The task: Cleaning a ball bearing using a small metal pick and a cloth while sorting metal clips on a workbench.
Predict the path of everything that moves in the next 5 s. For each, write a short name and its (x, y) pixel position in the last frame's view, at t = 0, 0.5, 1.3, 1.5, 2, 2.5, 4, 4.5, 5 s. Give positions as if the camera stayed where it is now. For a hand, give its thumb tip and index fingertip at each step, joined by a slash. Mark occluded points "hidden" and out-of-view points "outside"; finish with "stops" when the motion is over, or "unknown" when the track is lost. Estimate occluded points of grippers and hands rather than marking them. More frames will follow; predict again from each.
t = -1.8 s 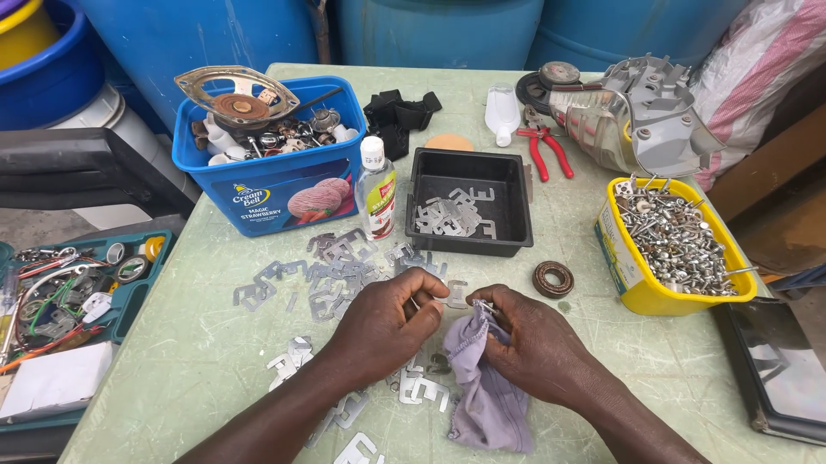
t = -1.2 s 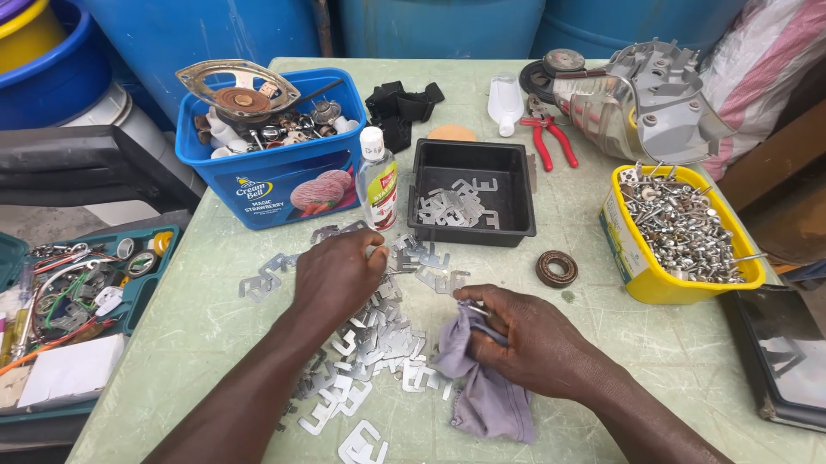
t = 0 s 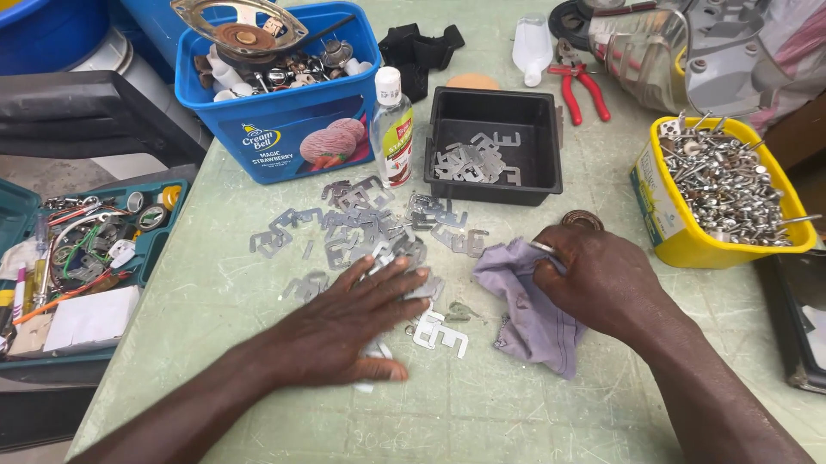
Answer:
purple cloth: (529, 307) (534, 346) (529, 339) (529, 339) (529, 339) (529, 339) (529, 339) (466, 324) (466, 327)
small metal pick: (545, 249) (516, 285) (523, 245) (514, 252) (498, 261) (494, 273) (500, 266) hidden hidden
E-shaped metal clip: hidden hidden hidden hidden hidden (403, 209) (432, 235) (464, 267) (474, 265)
pile of E-shaped metal clips: (381, 284) (382, 286) (389, 286) (392, 287) (392, 285) (353, 265) stops
left hand: (417, 383)/(430, 301) (391, 220)/(400, 208) (413, 229)/(401, 219) (420, 214)/(402, 213) (416, 221)/(401, 210) (406, 202)/(395, 207) (428, 241)/(445, 230) (462, 274)/(470, 262) (474, 283)/(483, 261)
right hand: (539, 260)/(538, 258) (485, 284)/(492, 295) (526, 260)/(509, 235) (515, 260)/(499, 244) (513, 266)/(486, 259) (505, 279)/(484, 271) (528, 282)/(517, 278) (470, 276)/(465, 260) (477, 272)/(482, 267)

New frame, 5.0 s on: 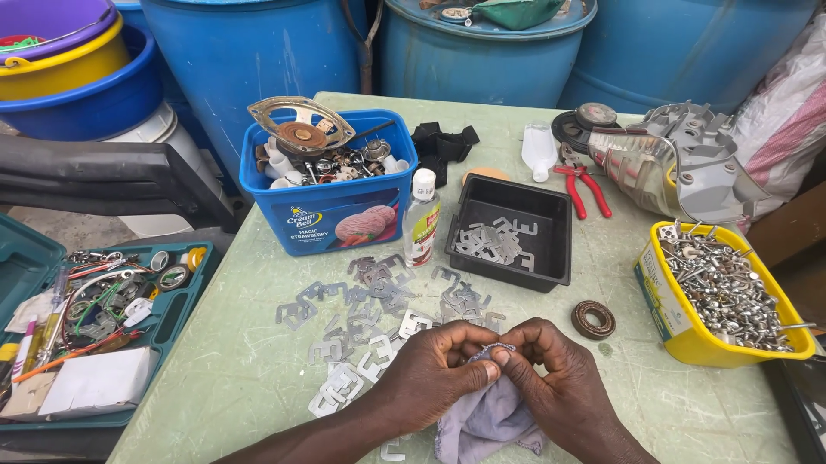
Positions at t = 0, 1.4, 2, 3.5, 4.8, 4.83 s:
purple cloth: (485, 412) (485, 428) (494, 438) (522, 400) (485, 449) (484, 450)
small metal pick: hidden (506, 350) (513, 354) (582, 315) (542, 339) (543, 338)
E-shaped metal clip: (496, 349) (500, 373) (498, 387) (536, 328) (517, 379) (517, 380)
left hand: (498, 369)/(504, 347) (496, 381)/(501, 385) (494, 400)/(502, 398) (528, 416)/(512, 364) (496, 424)/(504, 392) (496, 424)/(502, 394)
right hand: (498, 356)/(502, 352) (523, 381)/(519, 382) (537, 358)/(526, 355) (558, 319)/(547, 331) (531, 331)/(529, 341) (531, 331)/(529, 342)

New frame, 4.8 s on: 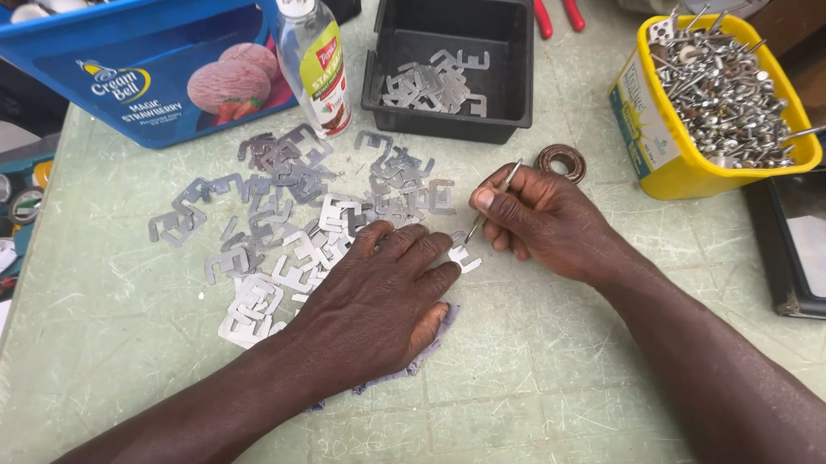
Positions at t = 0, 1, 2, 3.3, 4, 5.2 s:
small metal pick: (493, 202) (487, 207) (481, 206) (479, 208) (474, 210) (481, 212)
right hand: (479, 196)/(478, 209) (480, 204)/(475, 222) (470, 201)/(473, 220) (468, 205)/(466, 221) stops

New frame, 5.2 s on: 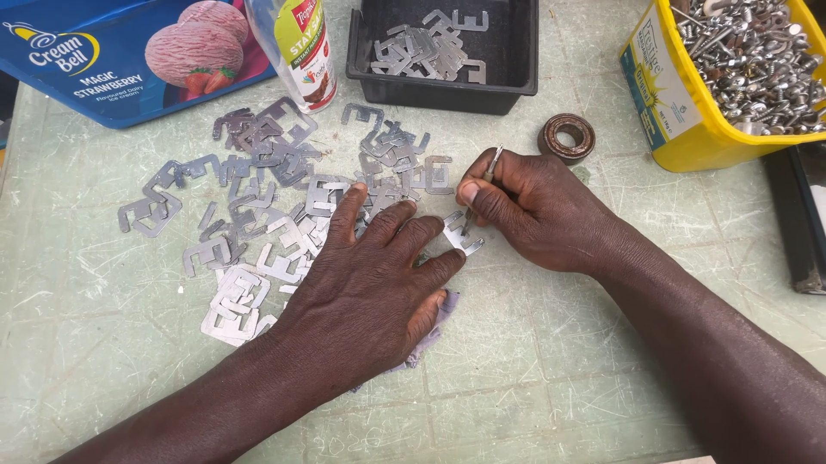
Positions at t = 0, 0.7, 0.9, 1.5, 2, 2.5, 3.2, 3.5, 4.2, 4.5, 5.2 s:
purple cloth: (434, 325) (443, 309) (442, 311) (300, 324) (290, 331) stops
small metal pick: (483, 188) (486, 170) (479, 175) (481, 172) (475, 174) (476, 181) (476, 177) (476, 174) (477, 177) (474, 182) (477, 174)
left hand: (445, 299)/(458, 259) (474, 336)/(451, 253) (477, 350)/(449, 260) (481, 361)/(464, 268) (469, 361)/(453, 278) (467, 363)/(451, 279) (464, 362)/(452, 280) (465, 363)/(452, 281) (466, 364)/(452, 282) (464, 362)/(451, 283) (462, 357)/(449, 285)
right hand: (465, 188)/(465, 201) (477, 163)/(467, 180) (469, 170)/(463, 184) (466, 172)/(464, 195) (463, 171)/(458, 190) (461, 180)/(459, 198) (458, 177)/(458, 191) (462, 168)/(460, 190) (460, 175)/(458, 194) (458, 183)/(459, 197) (459, 173)/(458, 191)

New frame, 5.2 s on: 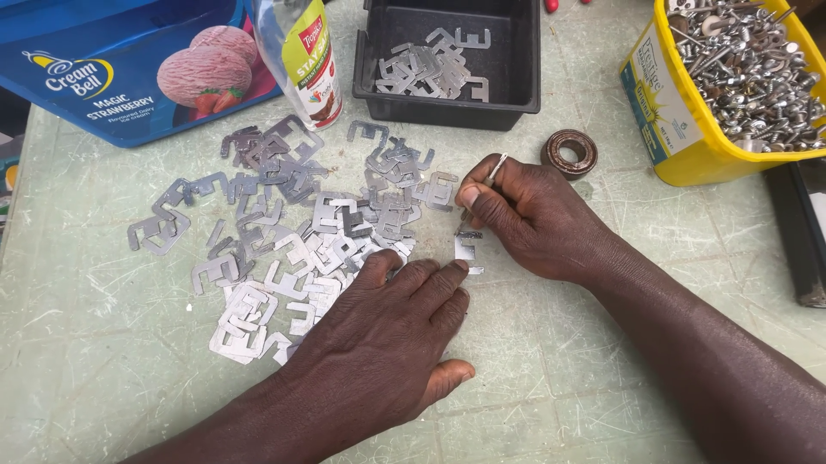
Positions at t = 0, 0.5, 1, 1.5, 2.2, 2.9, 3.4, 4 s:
purple cloth: (296, 348) (443, 338) (311, 346) stops
small metal pick: (483, 191) (500, 193) (498, 194) (499, 193) (487, 199) (492, 193) (487, 198) (485, 201)
left hand: (469, 373)/(456, 301) (454, 324)/(461, 283) (491, 391)/(471, 285) (492, 396)/(472, 279) (502, 400)/(476, 279) (500, 394)/(478, 279) (497, 395)/(477, 278) (500, 388)/(471, 276)
right hand: (465, 190)/(463, 207) (483, 186)/(483, 208) (478, 195)/(479, 212) (479, 191)/(478, 208) (467, 204)/(470, 216) (472, 193)/(473, 208) (467, 200)/(468, 215) (469, 206)/(462, 212)

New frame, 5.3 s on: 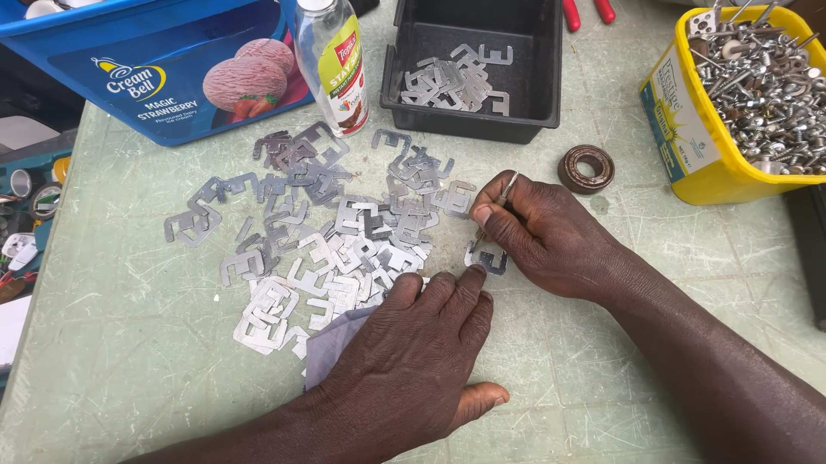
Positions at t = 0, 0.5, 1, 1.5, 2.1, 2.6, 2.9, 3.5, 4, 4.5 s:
right hand: (480, 211)/(481, 219) (483, 205)/(483, 216) (479, 212)/(479, 227) (482, 205)/(481, 216) (479, 209)/(478, 220) (483, 201)/(485, 212) (471, 221)/(472, 227) (478, 211)/(480, 221) (488, 196)/(490, 208) (483, 200)/(487, 213)

